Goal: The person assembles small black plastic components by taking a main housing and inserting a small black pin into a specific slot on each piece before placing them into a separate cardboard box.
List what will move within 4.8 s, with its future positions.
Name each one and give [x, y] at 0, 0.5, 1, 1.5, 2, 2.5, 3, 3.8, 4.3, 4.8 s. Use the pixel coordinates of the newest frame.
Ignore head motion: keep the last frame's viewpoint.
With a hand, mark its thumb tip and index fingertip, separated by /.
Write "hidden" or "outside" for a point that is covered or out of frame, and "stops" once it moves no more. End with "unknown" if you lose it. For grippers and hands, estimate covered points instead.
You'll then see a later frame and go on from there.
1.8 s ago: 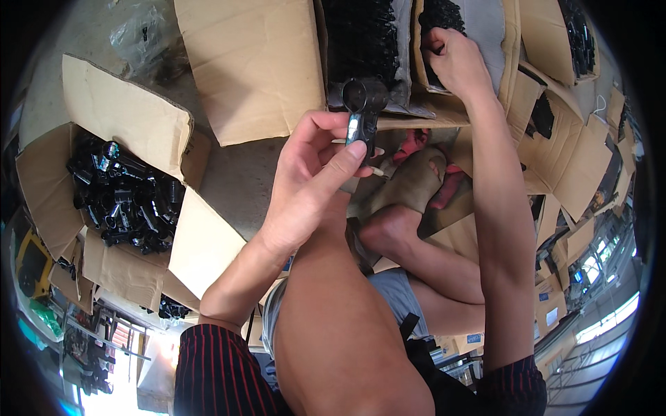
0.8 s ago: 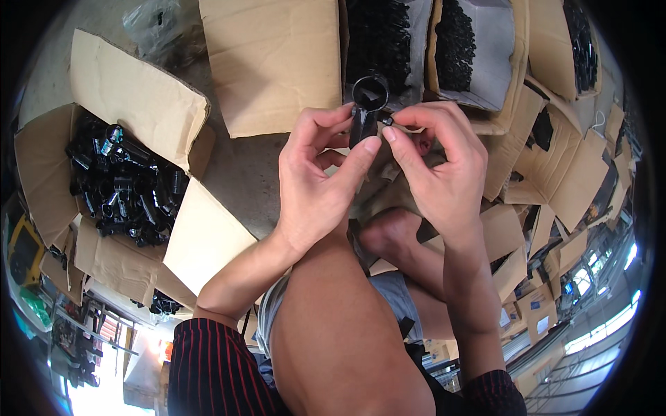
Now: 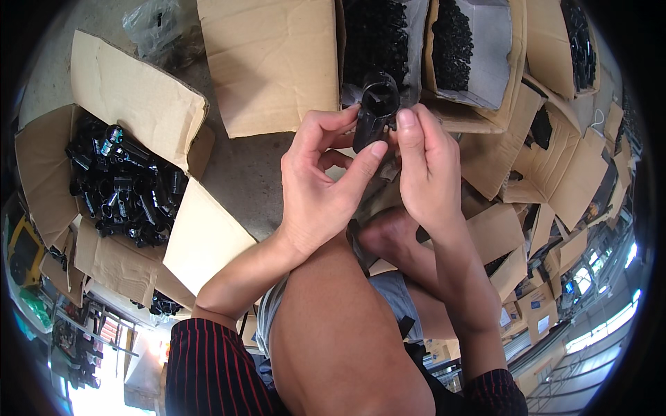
black tubular clamp housing: [375, 112] [365, 114] [365, 112] [95, 199] hidden hidden hidden hidden hidden hidden
black tubular clamp housing: hidden hidden hidden hidden hidden hidden [510, 143] [471, 157] [454, 172] [417, 160]
left hand: [381, 149]/[357, 117] [365, 150]/[344, 119] [361, 148]/[348, 125] [94, 228]/[106, 187] [388, 177]/[392, 152] [381, 180]/[380, 149] [394, 187]/[395, 156] [454, 193]/[465, 134] [415, 181]/[406, 108] [423, 200]/[419, 129]
right hand: [386, 124]/[391, 124] [390, 141]/[399, 130] [389, 129]/[392, 134] [514, 168]/[515, 171] [515, 153]/[521, 155] [504, 134]/[498, 137] [509, 130]/[507, 134] [456, 170]/[468, 127] [474, 140]/[465, 126] [446, 140]/[436, 120]

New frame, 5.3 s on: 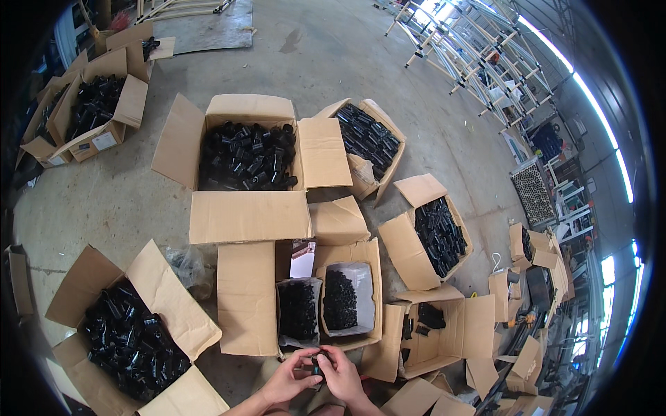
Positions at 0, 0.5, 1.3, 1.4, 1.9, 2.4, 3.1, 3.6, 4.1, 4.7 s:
black tubular clamp housing: [316, 366] [318, 368] [321, 369] [322, 369] [318, 359] [322, 365] [287, 358] [283, 344] [287, 346] [296, 348]
left hand: [321, 380]/[317, 350] [322, 382]/[319, 353] [322, 382]/[322, 352] [323, 381]/[322, 352] [318, 376]/[315, 343] [322, 381]/[320, 351] [293, 370]/[278, 342] [289, 354]/[270, 329] [292, 358]/[273, 328] [304, 364]/[285, 330]
right hand: [321, 357]/[324, 348] [322, 358]/[324, 349] [323, 364]/[325, 350] [323, 364]/[327, 351] [322, 365]/[327, 347] [325, 367]/[327, 350] [301, 305]/[300, 303] [297, 313]/[296, 305] [305, 342]/[307, 340] [309, 352]/[311, 349]

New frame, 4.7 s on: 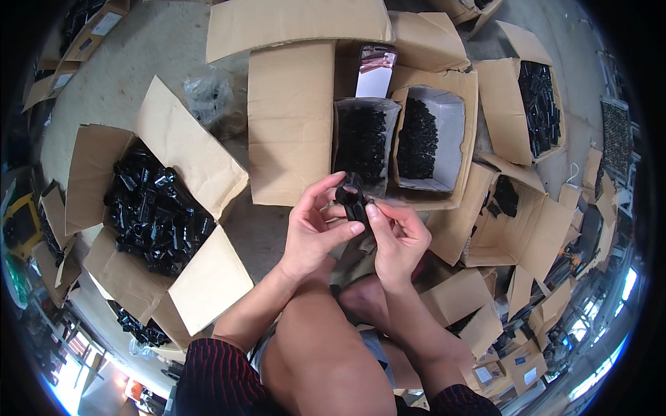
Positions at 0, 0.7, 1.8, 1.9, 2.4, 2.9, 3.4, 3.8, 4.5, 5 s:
black tubular clamp housing: [353, 203] [366, 197] [353, 193] [353, 193] [355, 192] [360, 195] [367, 197] [367, 201] [363, 203] [352, 209]
left hand: [360, 229]/[341, 172] [356, 213]/[354, 182] [347, 208]/[346, 191] [346, 207]/[347, 189] [353, 209]/[349, 192] [357, 213]/[352, 189] [363, 217]/[358, 191] [361, 219]/[357, 194] [358, 225]/[353, 198] [346, 225]/[343, 203]
right hand: [370, 211]/[374, 207] [371, 203]/[368, 193] [382, 194]/[383, 184] [368, 202]/[370, 191] [371, 204]/[375, 194] [374, 205]/[379, 198] [380, 204]/[378, 207] [379, 206]/[376, 212] [373, 213]/[374, 215] [400, 207]/[383, 232]

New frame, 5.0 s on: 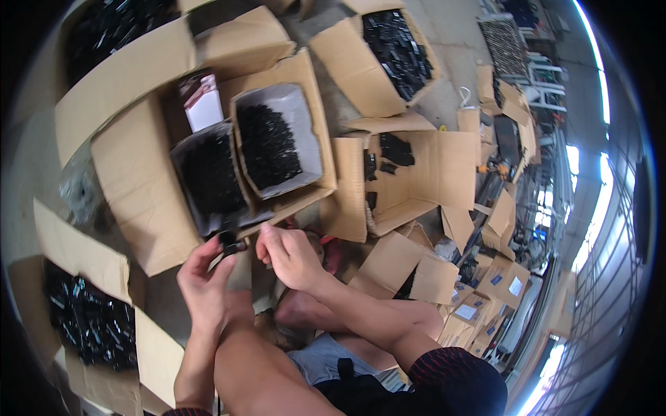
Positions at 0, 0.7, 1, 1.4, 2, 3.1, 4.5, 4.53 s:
black tubular clamp housing: hidden [366, 168] [380, 177] [319, 247] [274, 235] [235, 239] [203, 242] [203, 242]
left hand: [231, 260]/[219, 241] [85, 309]/[81, 290] [210, 255]/[204, 234] [288, 248]/[291, 221] [240, 243]/[234, 217] [229, 242]/[223, 218] [199, 244]/[185, 226] [198, 244]/[185, 225]
right hand: [269, 221]/[269, 249] [357, 175]/[375, 168] [377, 173]/[380, 168] [328, 245]/[317, 239] [277, 234]/[275, 214] [249, 265]/[246, 242] [227, 183]/[223, 177] [228, 182]/[223, 177]

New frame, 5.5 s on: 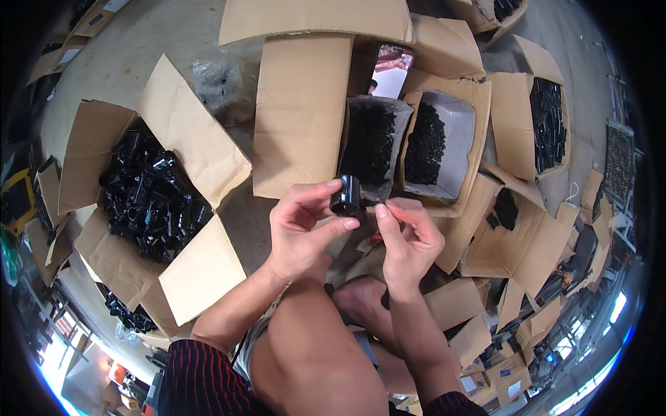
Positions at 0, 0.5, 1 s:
left hand: [348, 225]/[333, 185] [360, 225]/[346, 183] [354, 202]/[341, 163]
right hand: [376, 211]/[384, 208] [368, 222]/[375, 211] [361, 213]/[367, 189]

